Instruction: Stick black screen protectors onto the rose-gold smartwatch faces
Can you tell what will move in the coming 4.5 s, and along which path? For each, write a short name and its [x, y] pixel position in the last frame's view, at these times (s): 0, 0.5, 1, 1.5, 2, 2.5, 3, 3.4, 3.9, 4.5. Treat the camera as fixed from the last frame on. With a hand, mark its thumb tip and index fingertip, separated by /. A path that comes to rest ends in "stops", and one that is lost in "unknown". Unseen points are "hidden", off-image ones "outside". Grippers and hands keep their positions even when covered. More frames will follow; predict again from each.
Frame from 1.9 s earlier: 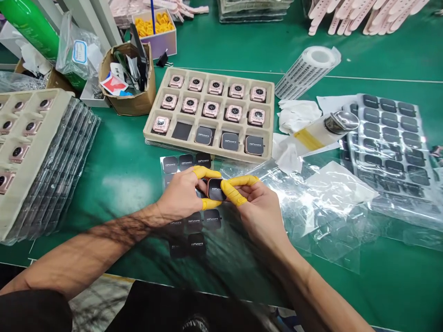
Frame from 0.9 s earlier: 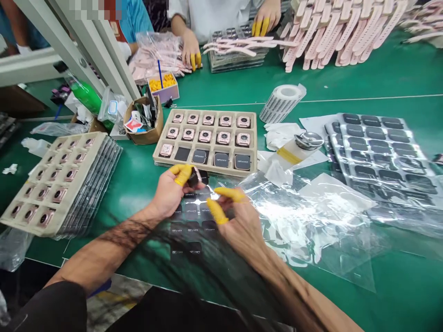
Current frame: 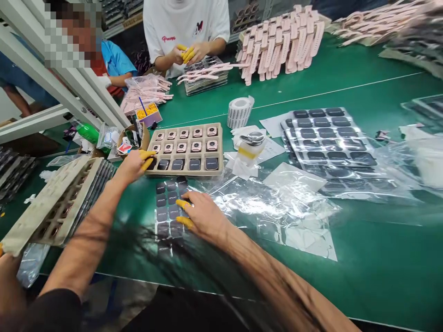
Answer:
rose-gold smartwatch: [150, 162] [182, 195] [183, 183] [184, 194] [188, 191] [187, 192] [189, 193] [192, 198] [192, 199] [179, 188]
white wiping cloth: [242, 170] [242, 170] [242, 167] [184, 196] [201, 187] stops
small clear sheet of black screen protectors: [172, 212] [172, 212] [172, 212] [172, 212] [172, 212] [169, 221] [168, 217] stops
black screen protector: hidden hidden hidden hidden hidden hidden [172, 259] [190, 197] [192, 198] hidden
left hand: [153, 163]/[156, 157] [183, 209]/[187, 190] [184, 184]/[184, 174] [194, 209]/[192, 188] [193, 205]/[192, 184] [192, 207]/[192, 185] [193, 206]/[191, 186] [193, 210]/[196, 191] [194, 211]/[197, 193] [178, 181]/[179, 181]
right hand: [178, 217]/[173, 208] [185, 195]/[184, 199] [236, 174]/[244, 179] [192, 192]/[186, 193] [206, 189]/[204, 186] [188, 231]/[177, 226] [184, 230]/[182, 234] [186, 195]/[197, 192] [188, 195]/[199, 193] [192, 192]/[193, 190]

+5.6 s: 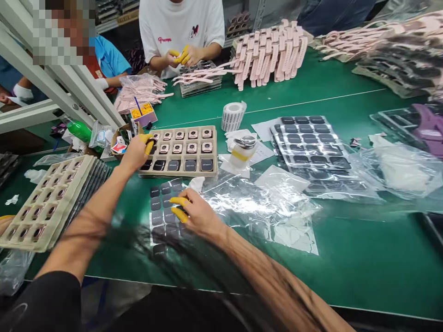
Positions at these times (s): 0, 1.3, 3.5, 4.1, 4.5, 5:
rose-gold smartwatch: [150, 148] [176, 198] [183, 196] [185, 200] [185, 200] [164, 183]
white wiping cloth: [197, 184] hidden hidden hidden hidden [209, 191]
left hand: [151, 147]/[154, 143] [189, 210]/[188, 191] [189, 209]/[190, 191] [190, 212]/[192, 194] [190, 212]/[192, 195] [164, 175]/[169, 177]

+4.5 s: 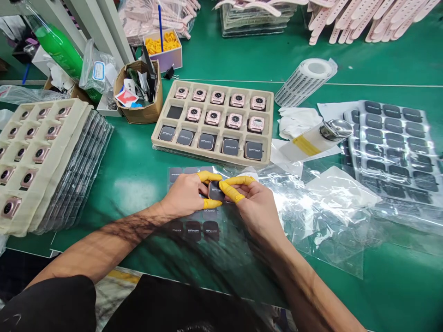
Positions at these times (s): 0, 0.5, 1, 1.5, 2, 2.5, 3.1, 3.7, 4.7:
rose-gold smartwatch: [215, 190] [202, 166] [172, 106] [172, 108] stops
rose-gold smartwatch: [193, 114] [193, 114] [193, 114] [192, 109] [224, 193] [214, 179] [218, 190] [213, 188] [211, 187]
white wiping cloth: hidden [249, 182] [249, 182] [249, 182] [249, 182] [249, 182] [220, 192] [220, 197] [246, 182]
small clear sheet of black screen protectors: [193, 218] [193, 218] [188, 209] [186, 207] [191, 215] stops
left hand: [220, 205]/[222, 182] [204, 154]/[199, 155] [172, 100]/[172, 91] [188, 116]/[191, 113] [232, 200]/[218, 179] [223, 195]/[213, 169] [222, 209]/[222, 185] [218, 205]/[218, 180] [222, 209]/[220, 178]
right hand: [217, 187]/[225, 183] [206, 195]/[204, 198] [195, 203]/[195, 202] [195, 203]/[194, 202] [231, 196]/[218, 191] [238, 192]/[247, 191] [223, 187]/[219, 184] [218, 185]/[220, 184] unknown

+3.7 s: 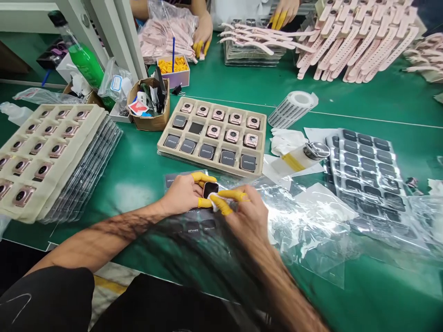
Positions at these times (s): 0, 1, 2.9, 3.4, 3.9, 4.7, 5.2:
rose-gold smartwatch: [210, 191] [209, 190] hidden [196, 124] stops
rose-gold smartwatch: [214, 131] [214, 131] [214, 131] [214, 131] [213, 125] [205, 186] [206, 185]
white wiping cloth: [216, 201] [240, 189] [240, 189] [240, 189] [240, 189] [240, 189] [230, 193]
small clear sheet of black screen protectors: [190, 217] [190, 217] [181, 206] [179, 208] [182, 210] [185, 216] [185, 216]

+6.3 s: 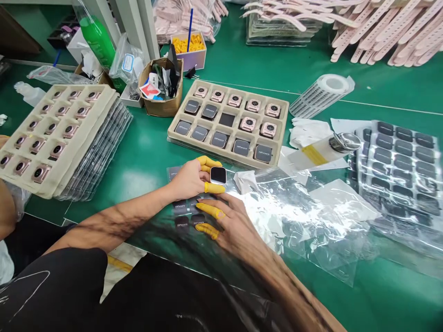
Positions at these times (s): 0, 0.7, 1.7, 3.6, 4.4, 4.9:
rose-gold smartwatch: [218, 175] [220, 177] [220, 190] hidden [228, 119] [228, 119]
rose-gold smartwatch: [248, 124] [248, 124] [248, 124] [248, 117] [228, 199] [224, 181]
small clear sheet of black screen protectors: [188, 207] [196, 205] [196, 205] [191, 196] [195, 207] [195, 207]
black screen protector: hidden [227, 250] [223, 190] hidden hidden hidden
left hand: [228, 198]/[220, 171] [227, 197]/[222, 170] [222, 203]/[226, 183] [243, 120]/[245, 121] [237, 205]/[230, 193] [231, 200]/[228, 172]
right hand: [203, 227]/[197, 211] [234, 231]/[227, 238] [223, 186]/[230, 185] [199, 199]/[201, 203] unknown

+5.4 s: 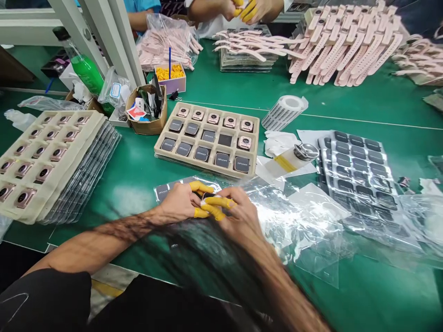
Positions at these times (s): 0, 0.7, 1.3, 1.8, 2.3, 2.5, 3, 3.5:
rose-gold smartwatch: [207, 199] [205, 196] [199, 185] [196, 188] [202, 195] stops
white wiping cloth: [206, 203] [209, 194] [238, 196] [238, 196] hidden hidden hidden hidden
black screen protector: hidden hidden hidden [173, 226] [200, 207] [212, 199] [207, 196] [207, 198]
left hand: [212, 214]/[212, 193] [213, 213]/[210, 191] [211, 203]/[206, 179] [210, 207]/[206, 180] [211, 212]/[211, 187] [210, 212]/[212, 191] [208, 210]/[207, 198] [207, 210]/[209, 192]
right hand: [211, 197]/[207, 196] [215, 193]/[214, 192] [202, 226]/[199, 216] [189, 224]/[181, 223] unknown

